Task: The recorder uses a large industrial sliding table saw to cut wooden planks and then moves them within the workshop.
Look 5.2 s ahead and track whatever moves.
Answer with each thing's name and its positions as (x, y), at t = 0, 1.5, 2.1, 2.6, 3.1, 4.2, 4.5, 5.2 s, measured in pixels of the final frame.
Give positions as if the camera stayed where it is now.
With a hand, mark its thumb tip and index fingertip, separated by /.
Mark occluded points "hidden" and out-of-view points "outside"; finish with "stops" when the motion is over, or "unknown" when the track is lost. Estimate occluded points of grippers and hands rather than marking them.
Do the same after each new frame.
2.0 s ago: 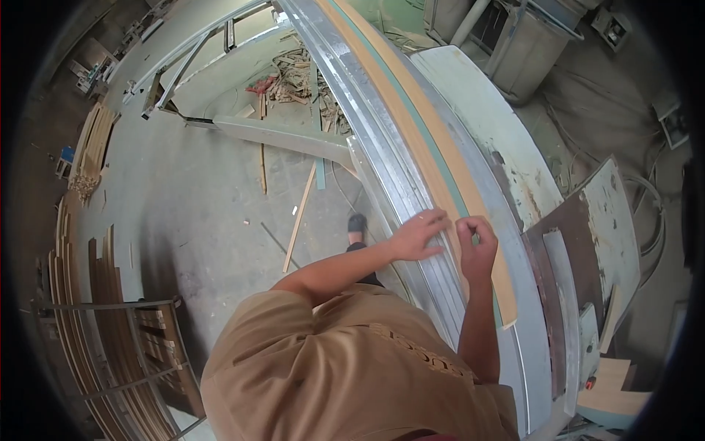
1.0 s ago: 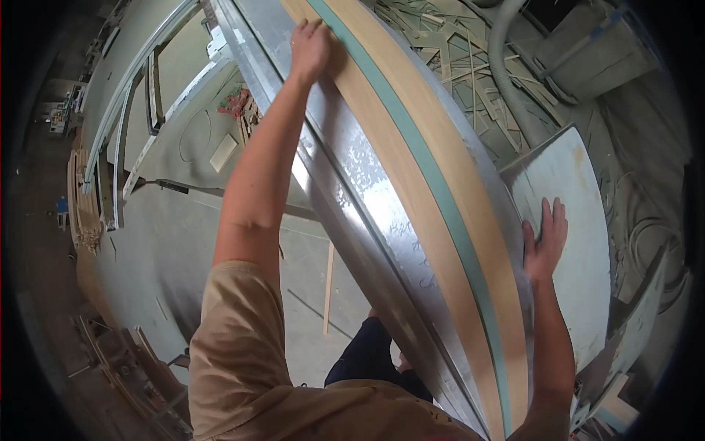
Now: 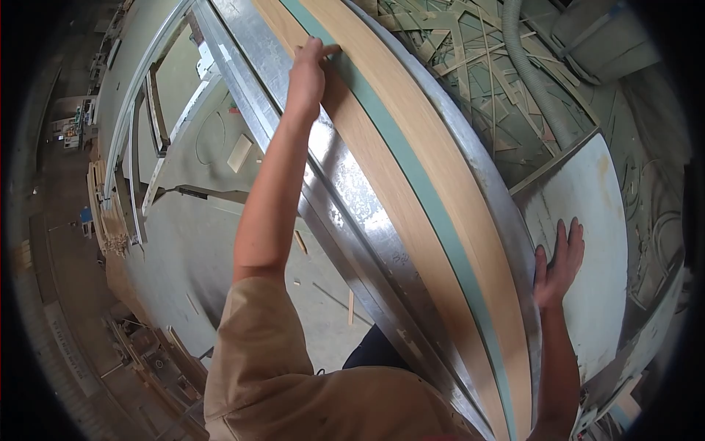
left hand: (312, 43)/(335, 46) (440, 382)/(452, 372) (354, 391)/(354, 388) (402, 400)/(403, 391) (416, 425)/(416, 422) outside (560, 429)/(566, 426) (558, 435)/(565, 431)

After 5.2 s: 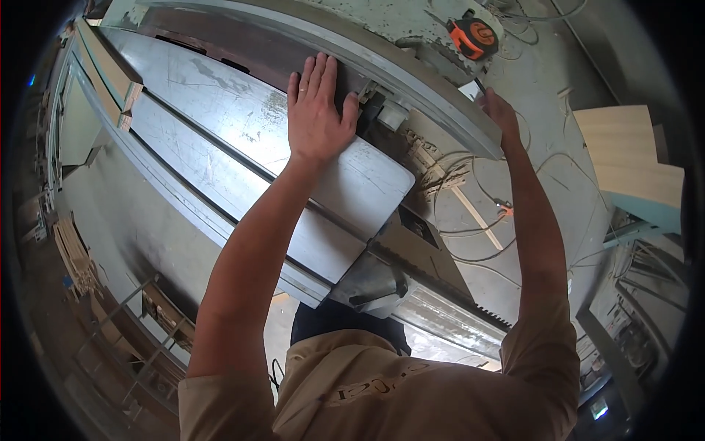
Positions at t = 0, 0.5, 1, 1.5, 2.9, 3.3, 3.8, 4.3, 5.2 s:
thin wooden board with handwritten notes: hidden hidden hidden hidden (438, 185) (427, 188) (419, 209) (428, 183) (393, 235)
left hand: (352, 94)/(330, 57) (351, 93)/(331, 55) (358, 93)/(338, 54) (367, 95)/(349, 56) (351, 86)/(341, 56) stops
right hand: (488, 87)/(480, 101) (505, 88)/(517, 111) outside outside (479, 194)/(488, 199) (466, 199)/(476, 200) (460, 217)/(475, 218) (469, 192)/(478, 194) (441, 225)/(457, 217)

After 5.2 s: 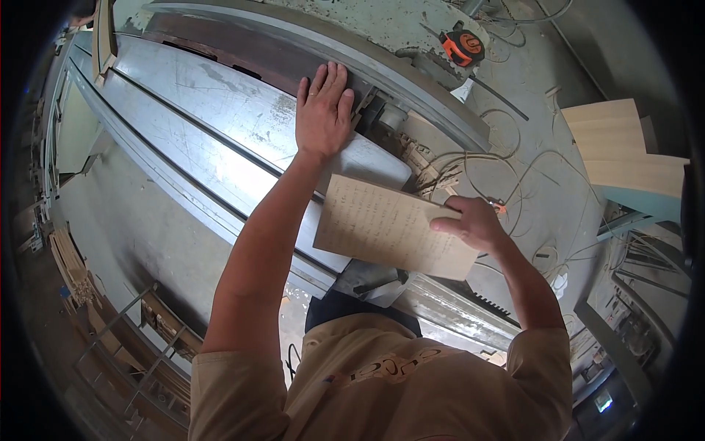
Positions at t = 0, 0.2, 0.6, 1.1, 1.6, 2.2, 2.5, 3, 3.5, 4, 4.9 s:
thin wooden board with handwritten notes: (394, 226) (422, 175) (427, 175) (417, 185) (401, 211) (426, 179) (388, 236) (400, 227) (431, 177) (515, 148) (503, 32)
right hand: (439, 216)/(453, 208) (457, 188)/(463, 192) (461, 189)/(468, 193) (453, 198)/(462, 202) (439, 217)/(453, 213) (454, 201)/(461, 204) (432, 232)/(444, 231) (450, 213)/(456, 220) (469, 192)/(474, 200) (560, 184)/(549, 188) (529, 28)/(531, 39)

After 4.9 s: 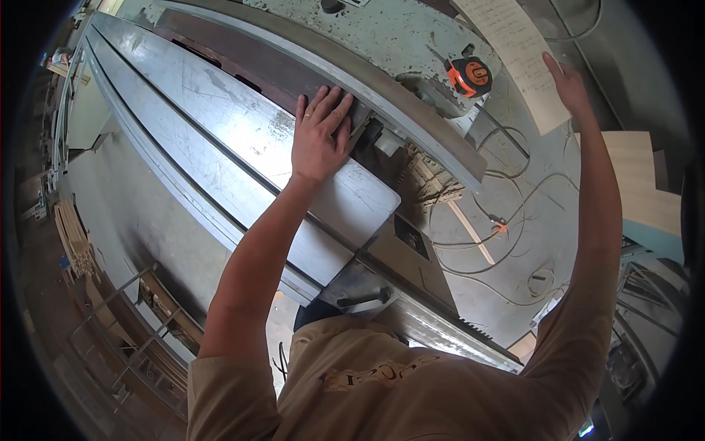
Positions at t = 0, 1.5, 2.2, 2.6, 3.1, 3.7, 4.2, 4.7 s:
thin wooden board with handwritten notes: (520, 57) (526, 52) (521, 40) outside outside outside stops
right hand: (548, 55)/(550, 65) (547, 53)/(547, 65) (546, 42)/(553, 53) outside outside (478, 116)/(488, 128) (498, 134)/(507, 115) (494, 231)/(507, 224)

